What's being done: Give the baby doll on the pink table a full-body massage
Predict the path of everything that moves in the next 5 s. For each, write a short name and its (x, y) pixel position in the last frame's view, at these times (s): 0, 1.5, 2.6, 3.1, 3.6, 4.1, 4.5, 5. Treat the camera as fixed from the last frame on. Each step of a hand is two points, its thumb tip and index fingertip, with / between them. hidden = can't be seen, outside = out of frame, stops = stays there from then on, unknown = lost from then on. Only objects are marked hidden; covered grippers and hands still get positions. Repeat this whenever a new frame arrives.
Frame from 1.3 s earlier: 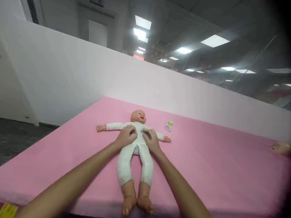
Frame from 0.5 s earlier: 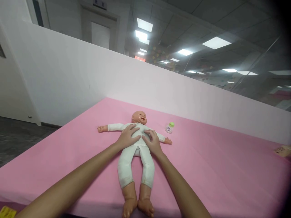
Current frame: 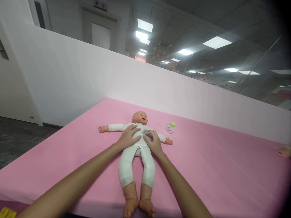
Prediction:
right hand: (145, 136)/(146, 136) (144, 137)/(143, 130) (144, 137)/(142, 130) (143, 139)/(142, 131) (143, 138)/(142, 131) (144, 138)/(142, 131) (142, 140)/(142, 131) (143, 140)/(143, 133)

